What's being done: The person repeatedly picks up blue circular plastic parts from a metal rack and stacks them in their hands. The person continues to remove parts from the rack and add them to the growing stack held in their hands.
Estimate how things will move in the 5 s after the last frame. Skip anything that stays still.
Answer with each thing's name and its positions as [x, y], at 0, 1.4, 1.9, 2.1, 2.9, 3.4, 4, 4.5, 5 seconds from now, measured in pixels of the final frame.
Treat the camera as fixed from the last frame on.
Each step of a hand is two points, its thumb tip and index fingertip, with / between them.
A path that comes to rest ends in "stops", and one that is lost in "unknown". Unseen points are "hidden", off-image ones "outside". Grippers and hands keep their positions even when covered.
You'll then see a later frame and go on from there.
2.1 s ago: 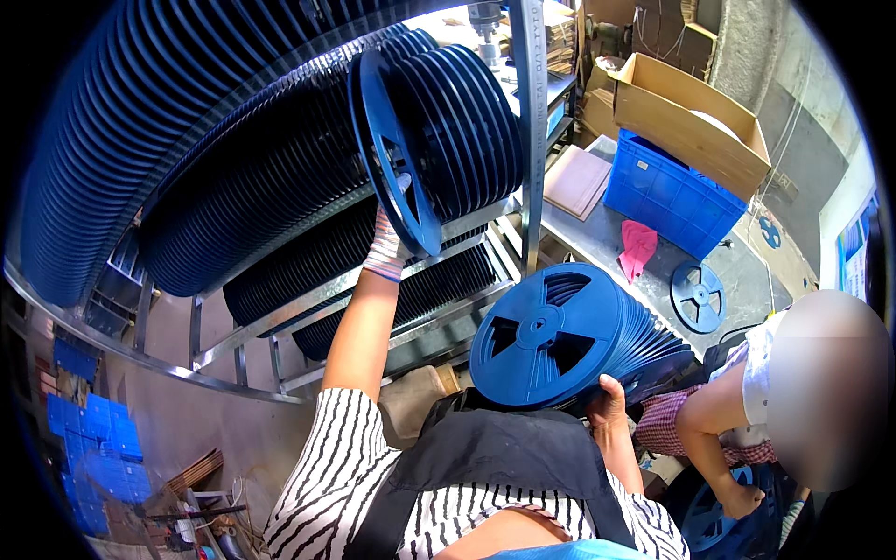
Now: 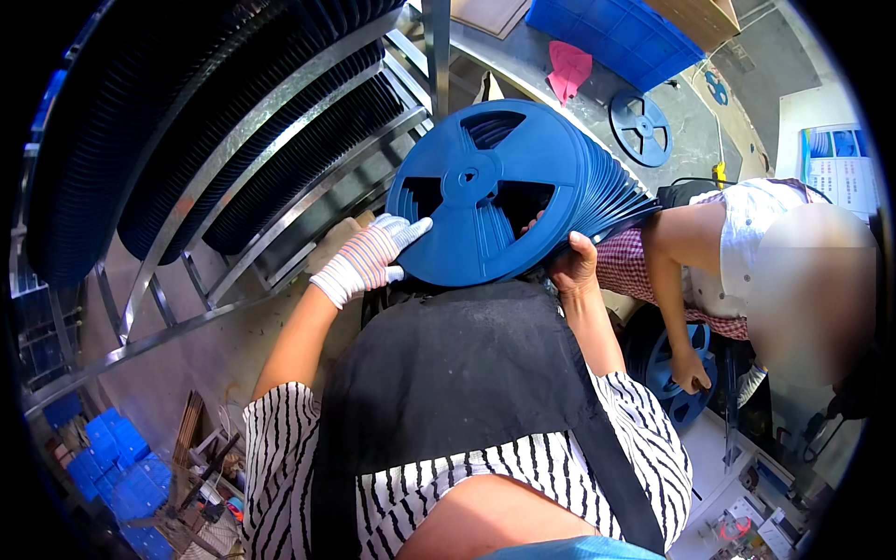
stack of blue plastic reels: [511, 193] [487, 184] [495, 181] [500, 182] [497, 161] [496, 160] [505, 157] [501, 157] [522, 198]
blue plastic reel: [473, 182] [263, 215] [259, 45] outside outside outside outside hidden hidden
left hand: [400, 275]/[429, 222] [259, 331]/[271, 324] [287, 163]/[283, 149] [317, 108]/[310, 91] [355, 45]/[388, 51] outside outside [480, 205]/[464, 164] [499, 237]/[489, 213]
right hand: [574, 235]/[544, 209] [561, 204]/[532, 174] [560, 204]/[536, 175] [565, 208]/[544, 180] [555, 189]/[539, 163] [548, 189]/[532, 163] [547, 187]/[531, 160] [526, 182]/[505, 162] [501, 229]/[488, 209]

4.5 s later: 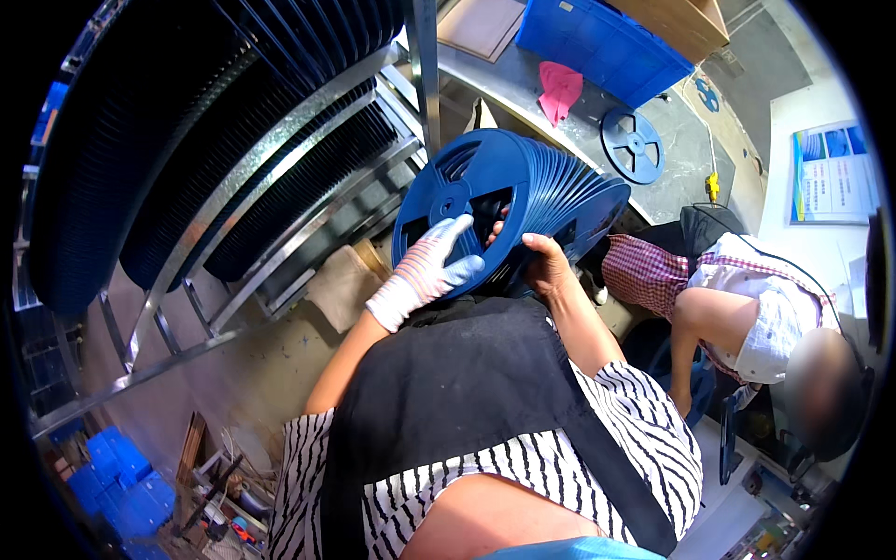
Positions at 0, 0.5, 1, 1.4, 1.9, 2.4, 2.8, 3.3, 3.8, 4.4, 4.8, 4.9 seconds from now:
stack of blue plastic reels: [501, 210] [521, 251] [493, 276] [473, 299] [478, 298] [465, 288] [449, 314] [447, 309] [466, 309] [479, 277] [486, 284] [486, 283]
blue plastic reel: hidden hidden hidden hidden hidden hidden hidden hidden [425, 307] [431, 279] [314, 310] [297, 333]
left hand: [479, 263]/[463, 216] [497, 291]/[488, 263] [472, 309]/[464, 282] [449, 324]/[445, 299] [397, 320]/[385, 288] [403, 356]/[413, 351] [421, 349]/[426, 347] [449, 347]/[452, 348] [445, 339]/[427, 308] [443, 292]/[408, 263] [310, 332]/[352, 314] [289, 363]/[329, 334]
right hand: [527, 238]/[505, 213] [499, 286]/[487, 261] [480, 294]/[478, 282] [473, 308]/[467, 300] [491, 306]/[489, 293] [472, 349]/[459, 316] [460, 356]/[441, 326] [476, 344]/[450, 321] [473, 344]/[465, 315] [482, 344]/[483, 299] [513, 332]/[506, 306] [521, 329]/[514, 302]

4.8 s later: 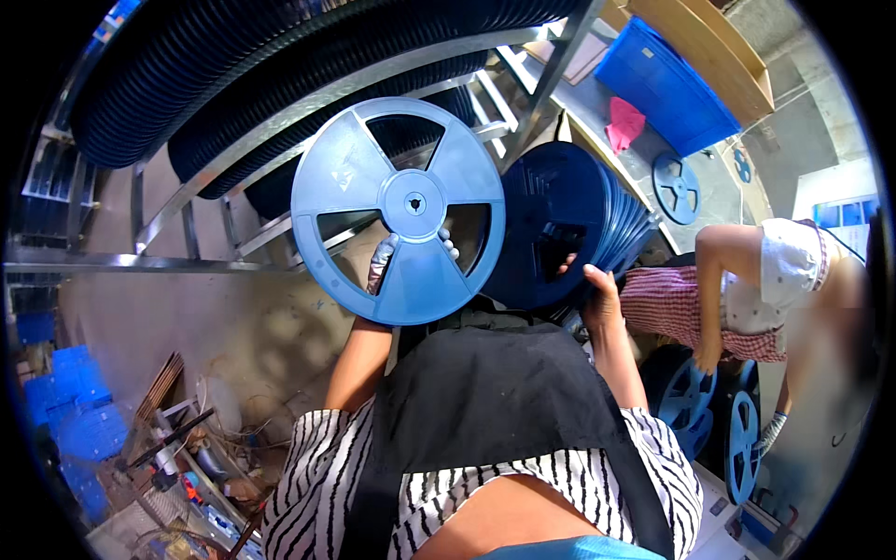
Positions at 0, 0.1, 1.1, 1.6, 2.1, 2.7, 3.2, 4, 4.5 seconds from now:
stack of blue plastic reels: [567, 224] [566, 225] [560, 230] [563, 221] [574, 230] [580, 228] [607, 217] [601, 197] [588, 206]
blue plastic reel: [406, 207] [390, 216] [432, 197] [521, 217] [402, 200] [301, 82] outside outside outside
blue plastic reel: [539, 221] [537, 219] [541, 220] [541, 218] [414, 194] [363, 68] outside outside outside
left hand: [396, 227]/[440, 224] [370, 245]/[421, 228] [432, 224]/[427, 209] [530, 245]/[500, 199] [386, 233]/[439, 206] [372, 108]/[382, 86] outside outside outside
right hand: [588, 267]/[577, 252] [594, 267]/[583, 250] [619, 281]/[601, 245] [590, 261]/[576, 241] [601, 252]/[590, 234] [606, 248]/[593, 239] [620, 239]/[608, 231] [614, 218]/[601, 212] [602, 227]/[591, 218]

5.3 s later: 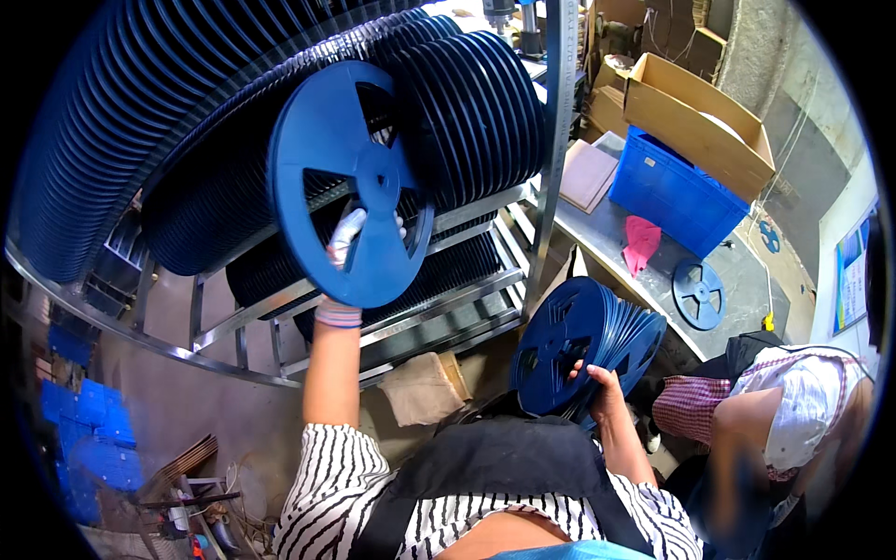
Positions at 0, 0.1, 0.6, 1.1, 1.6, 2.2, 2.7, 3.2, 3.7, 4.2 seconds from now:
stack of blue plastic reels: [581, 347] [576, 347] [593, 341] [599, 342] [592, 349] [571, 371] [581, 369] [591, 352] [585, 351] [582, 353]
blue plastic reel: [364, 182] [341, 195] [455, 317] [493, 346] [506, 351] [440, 338] [368, 161] [403, 131] [409, 138] [406, 138]
left hand: [358, 210]/[384, 202] [327, 223]/[362, 221] [408, 329]/[459, 339] [458, 347]/[497, 358] [457, 366]/[440, 333] [429, 371]/[418, 326] [387, 177]/[388, 162] [407, 155]/[403, 137] [404, 171]/[405, 143] [409, 172]/[418, 140]
right hand: [591, 367]/[585, 354] [586, 364]/[579, 353] [590, 360]/[578, 351] [588, 371]/[578, 358] [582, 379]/[580, 362] [592, 378]/[582, 372] [598, 380]/[586, 374] [607, 365]/[597, 361] [597, 366]/[589, 360] [595, 369]/[586, 364]

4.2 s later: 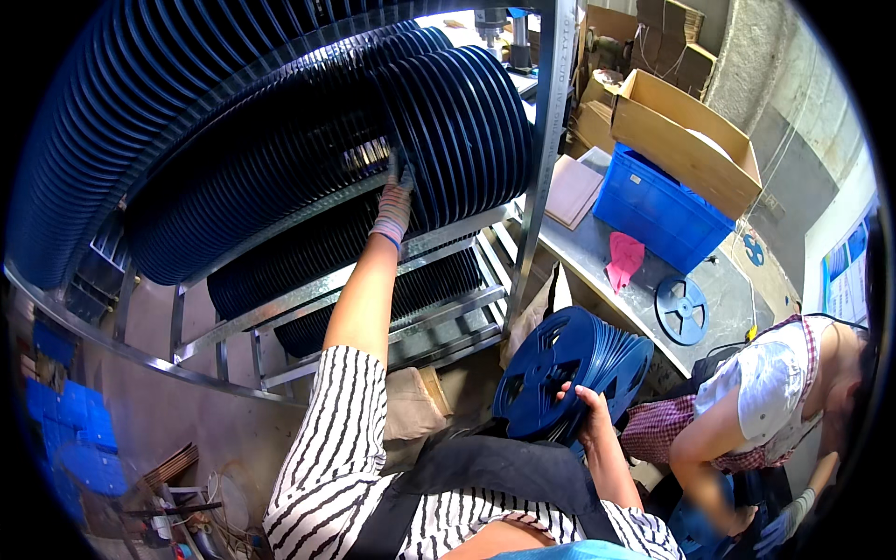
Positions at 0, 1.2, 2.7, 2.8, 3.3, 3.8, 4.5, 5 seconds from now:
stack of blue plastic reels: [567, 372] [571, 369] [551, 383] [547, 391] [542, 410] [542, 417] [546, 389] [553, 398]
blue plastic reel: [396, 151] [396, 148] [369, 397] [393, 429] [387, 431] [400, 401] [408, 398] [408, 398]
blue plastic reel: hidden hidden [525, 382] [523, 387] [519, 404] [520, 411] [494, 387] [366, 381]
left hand: [397, 186]/[408, 154] [412, 164]/[403, 146] [364, 420]/[373, 409] [379, 438]/[376, 427] [388, 437]/[377, 428] [401, 424]/[381, 419] [495, 405]/[475, 377] [350, 398]/[408, 374]
right hand: [579, 388]/[571, 383] [581, 379]/[572, 376] [578, 395]/[566, 392] [575, 402]/[566, 397] [568, 426]/[566, 413] [568, 438]/[565, 424] [546, 421]/[540, 405] [574, 408]/[566, 396]

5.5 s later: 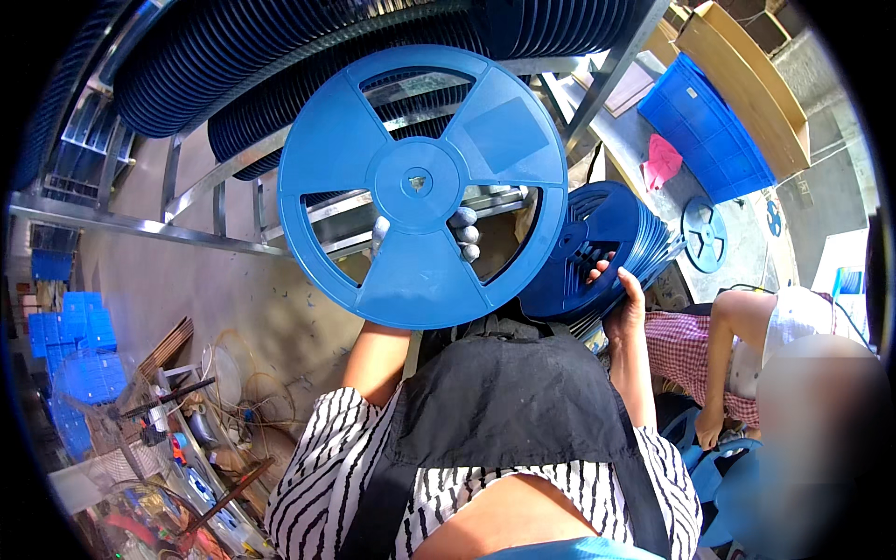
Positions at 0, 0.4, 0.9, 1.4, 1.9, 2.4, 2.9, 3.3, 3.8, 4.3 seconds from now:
stack of blue plastic reels: [602, 252] [580, 249] [575, 244] [576, 243] [602, 247] [622, 248] [625, 245] [620, 244] [603, 223] [570, 240]
blue plastic reel: [419, 183] [357, 155] [344, 138] [324, 162] [374, 8] outside outside outside hidden hidden
left hand: [385, 208]/[457, 191] [341, 188]/[419, 156] [366, 176]/[338, 143] [352, 207]/[316, 148] [404, 33]/[418, 23] outside outside [456, 48]/[441, 29] [485, 211]/[476, 187] [475, 245]/[469, 220]
right hand: [622, 269]/[610, 255] [623, 261]/[610, 247] [619, 257]/[607, 245] [620, 253]/[607, 242] [632, 260]/[622, 249] [644, 264]/[637, 253] [644, 261]/[635, 250] [644, 268]/[635, 253] [657, 254]/[638, 234] [582, 255]/[566, 241]

